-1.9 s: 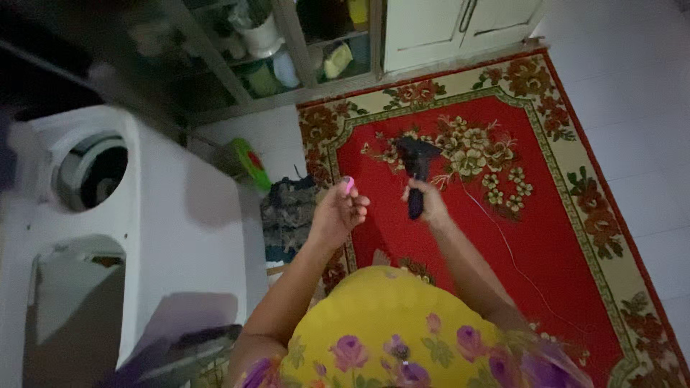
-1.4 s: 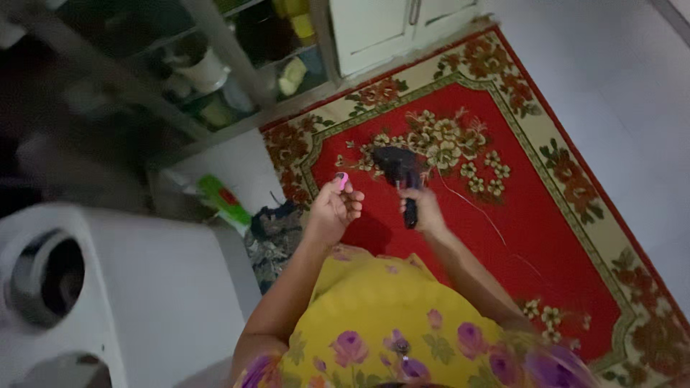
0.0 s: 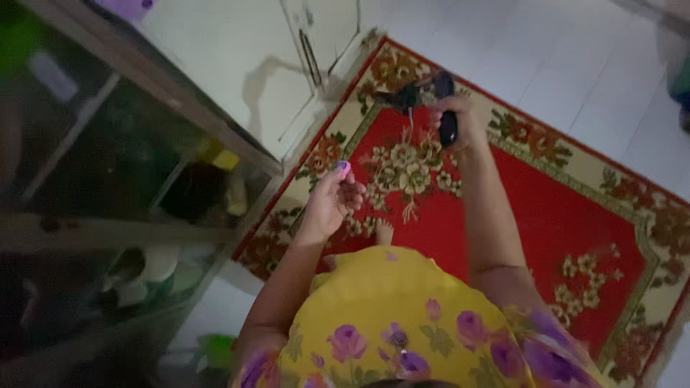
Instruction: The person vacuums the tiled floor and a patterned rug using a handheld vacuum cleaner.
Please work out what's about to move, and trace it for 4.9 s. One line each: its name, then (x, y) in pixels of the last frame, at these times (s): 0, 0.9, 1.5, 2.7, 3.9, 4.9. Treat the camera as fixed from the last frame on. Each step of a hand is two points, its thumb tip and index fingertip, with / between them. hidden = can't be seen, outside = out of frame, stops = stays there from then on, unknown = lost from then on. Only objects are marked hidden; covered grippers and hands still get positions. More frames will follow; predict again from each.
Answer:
black corded stick vacuum cleaner: (415, 97) (420, 20) outside outside outside outside
left hand: (337, 169)/(347, 182) (393, 33)/(398, 46) outside outside outside outside
right hand: (440, 100)/(441, 103) (441, 58)/(448, 55) outside outside outside outside

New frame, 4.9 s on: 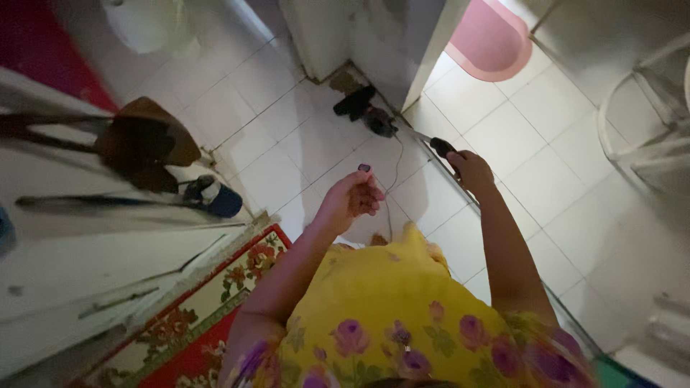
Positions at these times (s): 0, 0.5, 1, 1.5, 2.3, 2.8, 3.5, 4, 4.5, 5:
black corded stick vacuum cleaner: (379, 123) (387, 108) (355, 74) (326, 7) outside outside outside outside outside outside
left hand: (362, 172)/(369, 186) (343, 101)/(346, 116) (323, 15)/(326, 38) outside outside outside outside outside outside outside
right hand: (450, 154)/(452, 164) (473, 135)/(476, 152) (377, 100)/(366, 107) (309, 15)/(303, 11) outside outside outside outside outside outside

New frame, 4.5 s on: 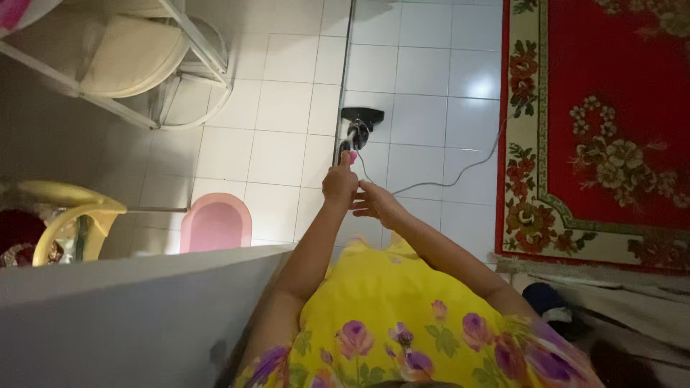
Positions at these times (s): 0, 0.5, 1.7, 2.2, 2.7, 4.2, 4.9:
black corded stick vacuum cleaner: (358, 133) (355, 100) outside outside outside outside outside
left hand: (350, 171)/(350, 155) (348, 133)/(353, 118) (369, 22)/(371, 9) outside outside outside outside
right hand: (363, 181)/(352, 188) (362, 153)/(352, 155) (389, 34)/(380, 47) outside outside outside outside

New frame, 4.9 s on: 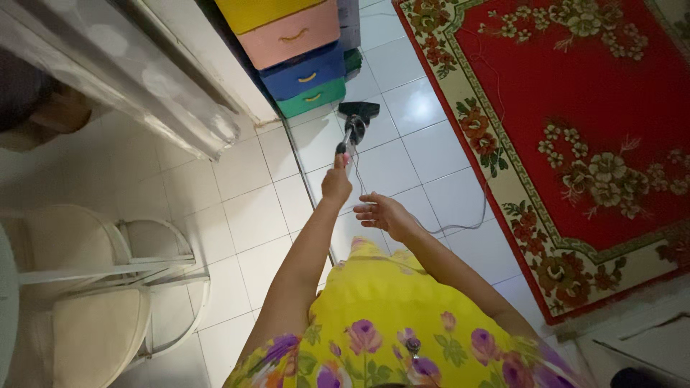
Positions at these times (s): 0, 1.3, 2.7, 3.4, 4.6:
black corded stick vacuum cleaner: (355, 128) (411, 120) (427, 85) (415, 55) (434, 27)
left hand: (343, 178)/(339, 153) (412, 150)/(404, 149) (449, 123)/(440, 128) (431, 87)/(423, 97) (423, 71)/(419, 43)
right hand: (374, 193)/(361, 199) (413, 139)/(402, 125) (475, 163)/(484, 171) (451, 87)/(449, 92) (466, 57)/(465, 63)

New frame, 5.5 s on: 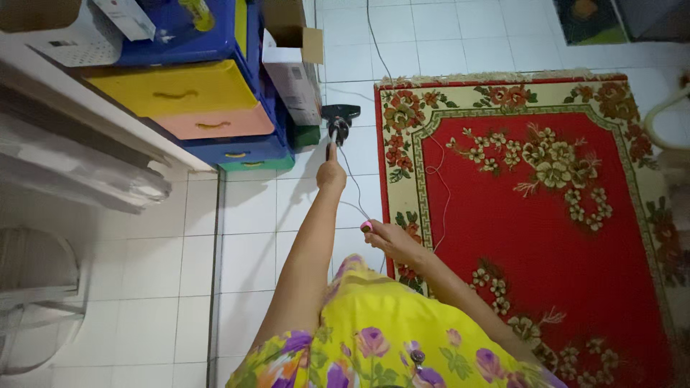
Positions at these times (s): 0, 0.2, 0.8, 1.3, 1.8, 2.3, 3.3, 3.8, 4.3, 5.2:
black corded stick vacuum cleaner: (339, 129) (339, 130) (332, 192) (319, 289) (316, 366) (349, 299) outside outside outside outside
left hand: (334, 171)/(330, 141) (336, 168)/(335, 141) (328, 242)/(324, 211) (303, 344)/(302, 305) outside/(288, 367) (334, 352)/(337, 319) outside outside outside outside
right hand: (366, 234)/(366, 235) (369, 236)/(370, 236) (346, 282)/(345, 279) (315, 369)/(316, 363) outside outside outside outside outside outside

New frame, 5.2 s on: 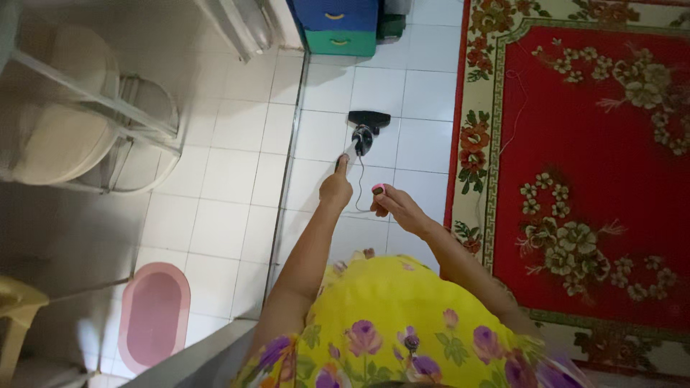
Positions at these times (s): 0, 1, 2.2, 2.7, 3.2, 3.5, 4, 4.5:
black corded stick vacuum cleaner: (362, 139) (369, 55) (349, 144) (330, 244) (322, 327) (332, 314) (335, 326) outside
left hand: (342, 183)/(344, 154) (359, 94)/(358, 69) (334, 189)/(333, 161) (302, 294)/(307, 257) (269, 375)/(289, 332) (299, 368)/(303, 334) outside/(317, 356) outside
right hand: (378, 192)/(376, 202) (393, 126)/(388, 131) (368, 191)/(368, 190) (339, 274)/(341, 272) (335, 338)/(335, 332) (337, 379)/(339, 372) outside outside

